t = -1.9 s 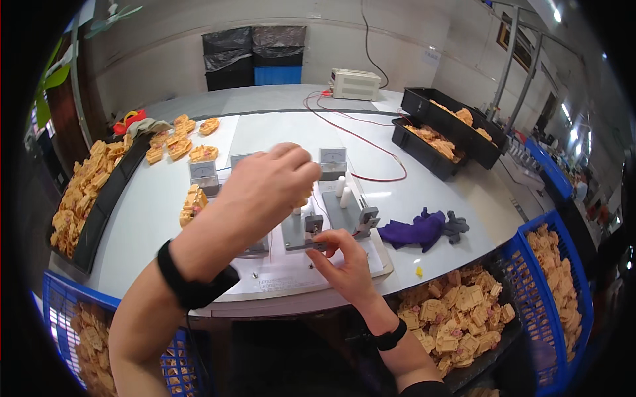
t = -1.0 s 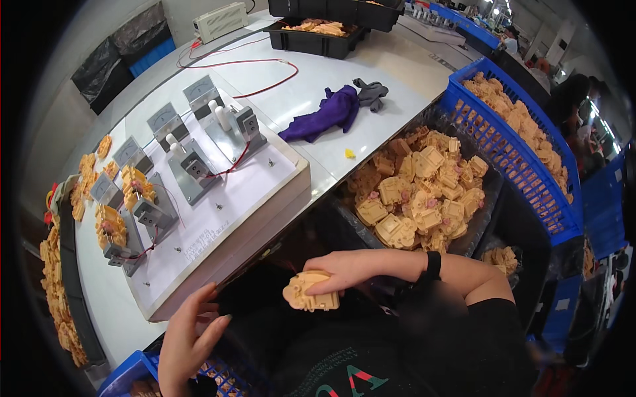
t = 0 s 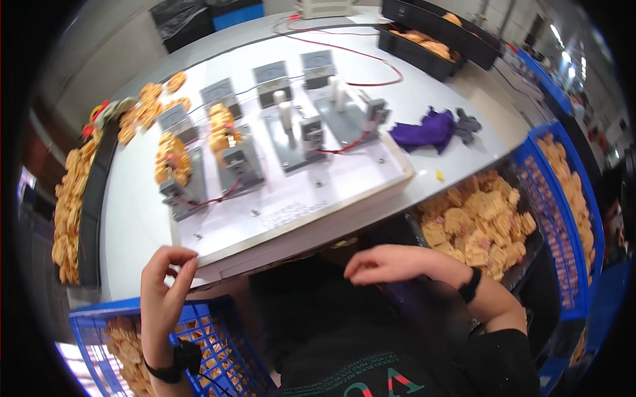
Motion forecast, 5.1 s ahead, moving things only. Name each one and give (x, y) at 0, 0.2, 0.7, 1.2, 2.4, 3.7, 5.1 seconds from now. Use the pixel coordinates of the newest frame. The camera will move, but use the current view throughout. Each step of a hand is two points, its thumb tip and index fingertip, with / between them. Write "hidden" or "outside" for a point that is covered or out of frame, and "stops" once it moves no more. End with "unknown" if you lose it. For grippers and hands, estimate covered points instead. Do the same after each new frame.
left hand: (192, 264)/(191, 257) (188, 244)/(185, 239) (208, 247)/(204, 240) (210, 249)/(204, 239) (208, 239)/(205, 235) (214, 236)/(207, 231) (216, 243)/(211, 236)
right hand: (353, 279)/(347, 274) (322, 270)/(311, 261) (267, 214)/(267, 209) (269, 216)/(267, 208) (276, 214)/(273, 204) (288, 205)/(286, 196) (282, 211)/(279, 203)

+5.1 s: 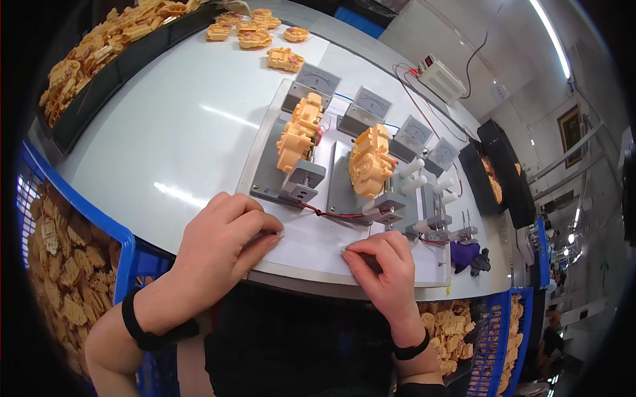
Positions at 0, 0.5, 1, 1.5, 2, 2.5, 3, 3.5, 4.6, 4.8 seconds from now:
yellow plastic gearbox: (371, 161) (371, 161) (371, 161) (371, 161) (371, 161) (371, 161) (371, 161) (371, 161) (358, 155) (359, 90)
left hand: (272, 242)/(273, 232) (248, 240)/(252, 231) (241, 241)/(243, 235) (244, 239)/(248, 231) (234, 207)/(233, 191) (245, 192)/(248, 170) (308, 184)/(321, 150) (340, 135)/(348, 102) (366, 145)/(357, 107) (366, 87)/(341, 56)
right hand: (350, 254)/(356, 247) (339, 255)/(355, 234) (335, 259)/(351, 240) (335, 259)/(350, 244) (337, 256)/(349, 246) (331, 244)/(336, 241) (333, 249)/(343, 244) (320, 242)/(331, 236) (335, 239)/(357, 215) (338, 239)/(364, 217)

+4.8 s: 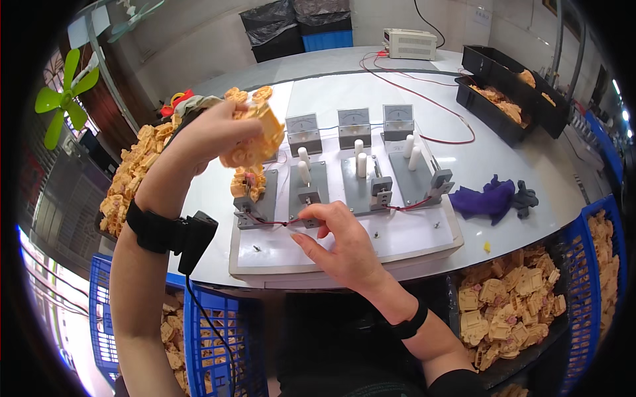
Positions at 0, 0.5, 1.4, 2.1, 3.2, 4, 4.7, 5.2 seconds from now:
yellow plastic gearbox: (252, 137) (255, 178) (258, 177) (250, 229) hidden hidden hidden hidden
yellow plastic gearbox: (248, 183) hidden hidden (217, 226) hidden hidden hidden hidden
left hand: (261, 129)/(252, 114) (272, 161)/(258, 168) (274, 161)/(261, 167) (210, 194)/(225, 174) (303, 293)/(302, 234) (159, 331)/(151, 324) (231, 370)/(223, 357) (237, 391)/(232, 380)
right hand: (297, 239)/(303, 215) (296, 238)/(302, 213) (240, 241)/(244, 207) (317, 244)/(285, 187) (608, 247)/(602, 245) (391, 296)/(390, 280) (370, 281)/(367, 274) (347, 289)/(337, 281)

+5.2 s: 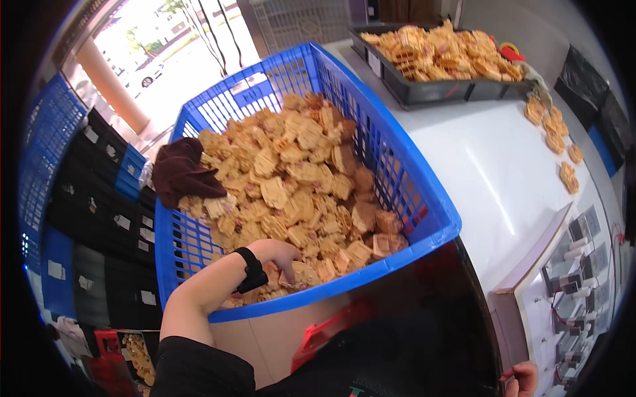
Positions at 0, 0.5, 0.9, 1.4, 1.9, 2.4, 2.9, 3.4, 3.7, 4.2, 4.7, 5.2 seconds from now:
yellow plastic gearbox: (300, 275) (354, 152) (480, 179) (510, 205) (571, 222) (587, 243) (577, 248) stops
yellow plastic gearbox: hidden hidden hidden hidden hidden hidden hidden hidden hidden hidden (246, 222) (463, 196)
left hand: (286, 283)/(293, 266) (335, 164)/(346, 136) (464, 142)/(483, 159) (503, 163)/(516, 188) (573, 223)/(561, 182) (577, 259)/(589, 212) (584, 245)/(578, 211) (327, 170)/(327, 156) (259, 248)/(257, 236) (257, 246)/(256, 246) (247, 197)/(257, 205) (441, 149)/(480, 185)
right hand: (510, 377)/(514, 366) (521, 349)/(530, 336) (533, 307)/(558, 289) (539, 300)/(562, 283) (534, 305)/(555, 285) (532, 304)/(557, 282) (541, 300)/(561, 284) (525, 290)/(530, 289) (527, 291)/(532, 290) (526, 290)/(530, 289) (530, 288)/(532, 288) (555, 326)/(559, 317)

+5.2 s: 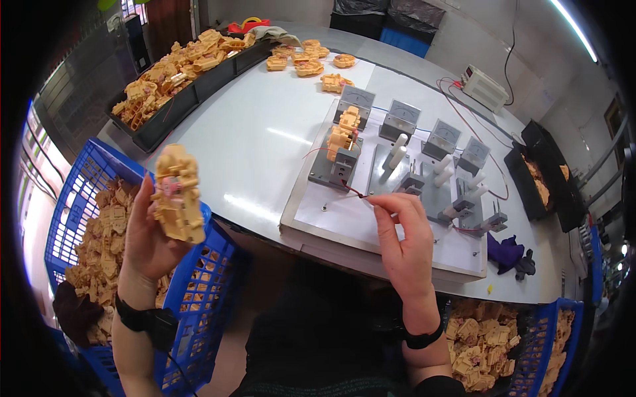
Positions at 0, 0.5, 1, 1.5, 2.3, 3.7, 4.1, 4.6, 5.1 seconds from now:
yellow plastic gearbox: (178, 195) (230, 176) (254, 194) (281, 202) (281, 209) (350, 122) (361, 113) (399, 138) (395, 150)
left hand: (140, 179)/(183, 176) (204, 188)/(236, 170) (241, 199)/(258, 181) (265, 212)/(282, 189) (270, 224)/(284, 192) (338, 77)/(355, 103) (361, 76)/(361, 85) (415, 143)/(409, 123) (405, 159)/(398, 140)
right hand: (377, 210)/(374, 200) (392, 227)/(392, 220) (356, 199)/(353, 185) (322, 141)/(334, 139) (334, 246)/(352, 189) (405, 207)/(405, 194) (396, 207)/(401, 189) (385, 223)/(395, 200) (388, 214)/(403, 192)

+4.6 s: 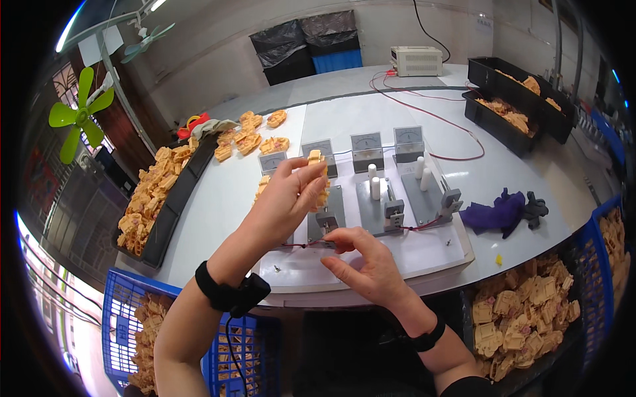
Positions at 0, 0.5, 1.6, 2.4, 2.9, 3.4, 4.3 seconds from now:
yellow plastic gearbox: (317, 179) (318, 191) (323, 192) (323, 192) (323, 192) (326, 193) (316, 192)
yellow plastic gearbox: hidden hidden hidden hidden hidden (200, 364) (160, 332)
left hand: (323, 179)/(319, 160) (319, 200)/(317, 181) (221, 379)/(218, 375) (219, 382)/(215, 378) (233, 386)/(231, 383) (184, 360)/(192, 355) (137, 312)/(146, 297)
right hand: (324, 263)/(328, 238) (327, 253)/(333, 227) (344, 265)/(346, 262) (346, 262)/(347, 258) (318, 199)/(318, 170) (315, 208)/(330, 195) (319, 287)/(314, 266)

